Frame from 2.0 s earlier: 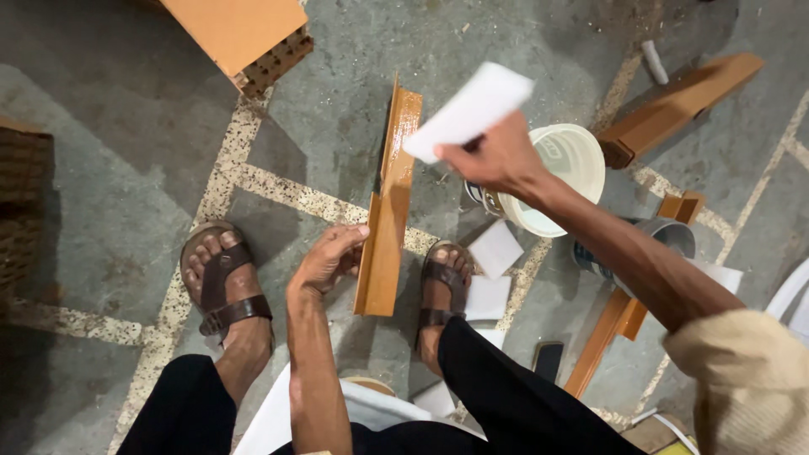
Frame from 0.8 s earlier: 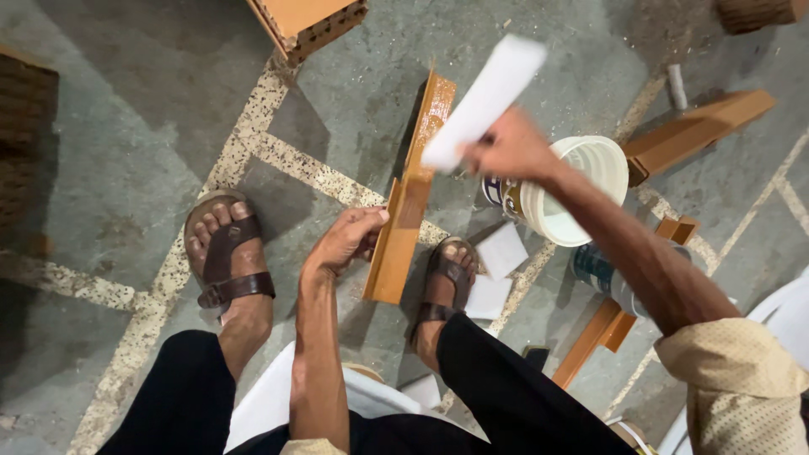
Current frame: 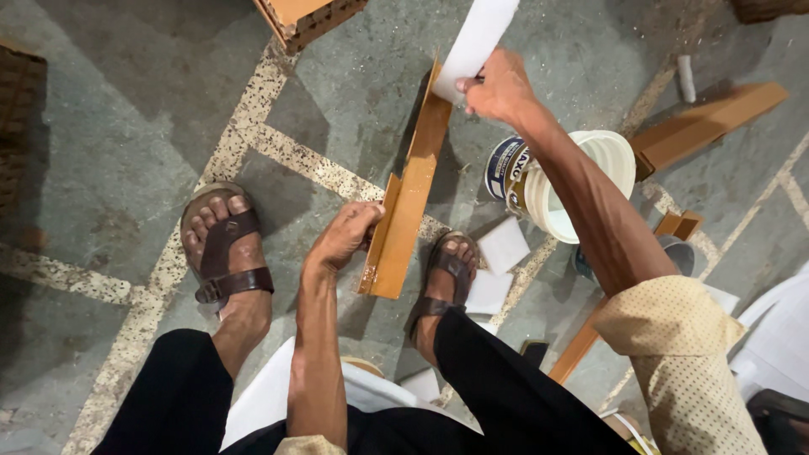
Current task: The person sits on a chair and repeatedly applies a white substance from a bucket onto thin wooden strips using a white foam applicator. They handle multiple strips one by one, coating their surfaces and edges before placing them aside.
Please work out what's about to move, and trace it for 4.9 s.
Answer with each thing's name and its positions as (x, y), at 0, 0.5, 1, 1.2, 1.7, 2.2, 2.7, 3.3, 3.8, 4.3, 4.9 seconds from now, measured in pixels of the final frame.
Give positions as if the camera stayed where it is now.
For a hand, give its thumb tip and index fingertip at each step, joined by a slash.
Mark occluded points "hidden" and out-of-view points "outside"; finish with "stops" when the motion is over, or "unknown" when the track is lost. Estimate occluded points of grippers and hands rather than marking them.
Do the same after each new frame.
notched orange-brown angle strip: (413, 179) (410, 180) (416, 155) (418, 142) (409, 134) (408, 128) (400, 156) (386, 162) (345, 197) (397, 149) (425, 125)
white foam applicator strip: (477, 44) (457, 107) (452, 201) (450, 221) (466, 259) (510, 139) (585, 166) (473, 39) (677, 38) (714, 210) (585, 169)
left hand: (381, 210)/(376, 229) (380, 207)/(391, 225) (389, 191)/(399, 206) (392, 179)/(404, 182) (386, 166)/(400, 177) (382, 168)/(391, 183) (371, 170)/(376, 137) (342, 174)/(358, 148) (289, 166)/(321, 168) (394, 167)/(404, 168) (396, 177)/(416, 188)
right hand: (463, 84)/(462, 75) (440, 145)/(438, 137) (444, 230)/(429, 217) (440, 242)/(422, 230) (446, 279)/(428, 269) (478, 174)/(469, 169) (517, 211)/(516, 202) (451, 82)/(451, 79) (599, 86)/(598, 89) (653, 208)/(659, 198) (561, 174)/(571, 165)

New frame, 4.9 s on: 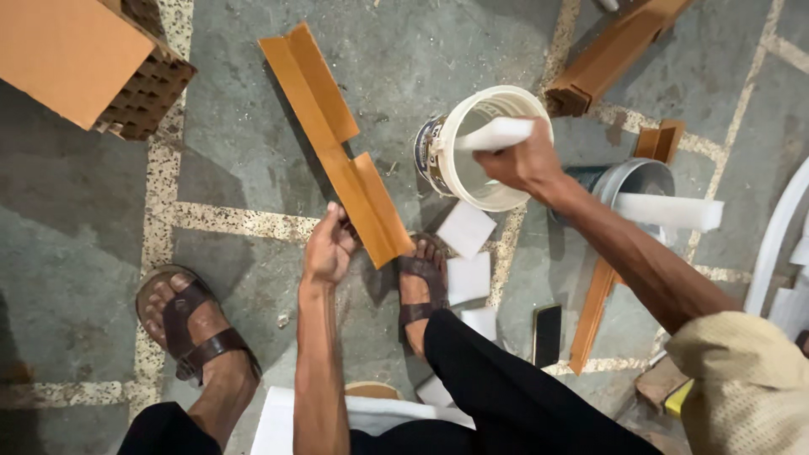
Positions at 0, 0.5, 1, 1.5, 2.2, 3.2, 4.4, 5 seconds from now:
notched orange-brown angle strip: (336, 149) (327, 154) (335, 159) (336, 149) (334, 151) (329, 164) (320, 160) (317, 157)
white foam applicator strip: (496, 134) (543, 109) (435, 132) (365, 177) (368, 126) (388, 240) (424, 110) (408, 177)
left hand: (330, 208)/(354, 210) (328, 217)/(347, 215) (341, 217)/(359, 214) (344, 220)/(359, 223) (343, 216)/(359, 226) (331, 214)/(348, 210) (320, 212)/(339, 210) (313, 210)/(332, 205)
right hand: (474, 148)/(480, 135) (531, 138)/(528, 140) (411, 187)/(407, 169) (373, 187)/(348, 158) (366, 159)/(363, 148) (385, 263)/(367, 253) (396, 160)/(395, 160) (398, 238)/(393, 233)

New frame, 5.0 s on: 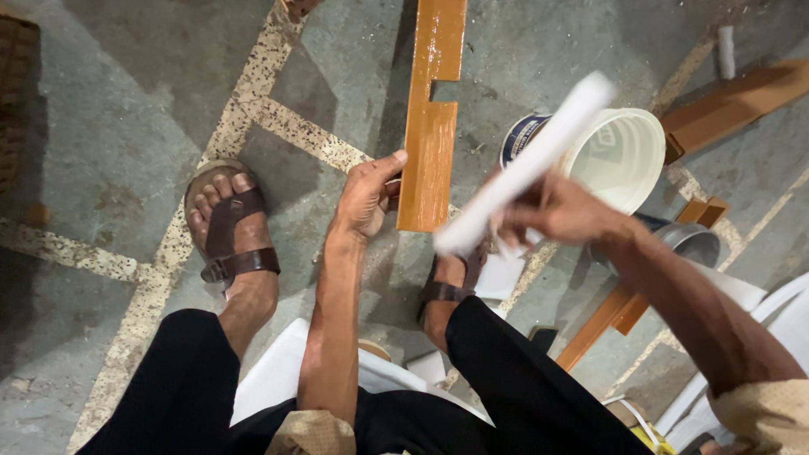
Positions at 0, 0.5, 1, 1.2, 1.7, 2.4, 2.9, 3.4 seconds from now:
notched orange-brown angle strip: (431, 106) (436, 109) (444, 91) (462, 101) outside stops
white foam applicator strip: (526, 162) (472, 147) (569, 217) (645, 218) (676, 229) (779, 209) (627, 223) (607, 240)
left hand: (399, 157)/(414, 160) (414, 160)/(420, 158) (420, 153)/(418, 121) (434, 152)/(434, 115) (481, 31)/(469, 58) (447, 131)/(448, 146) (439, 124)/(441, 139) (431, 120)/(433, 133)
right hand: (491, 217)/(481, 210) (454, 174)/(443, 163) (520, 238)/(505, 225) (585, 228)/(578, 218) (615, 231)/(609, 217) (709, 188)/(725, 164) (624, 223)/(634, 198) (606, 232)/(626, 209)

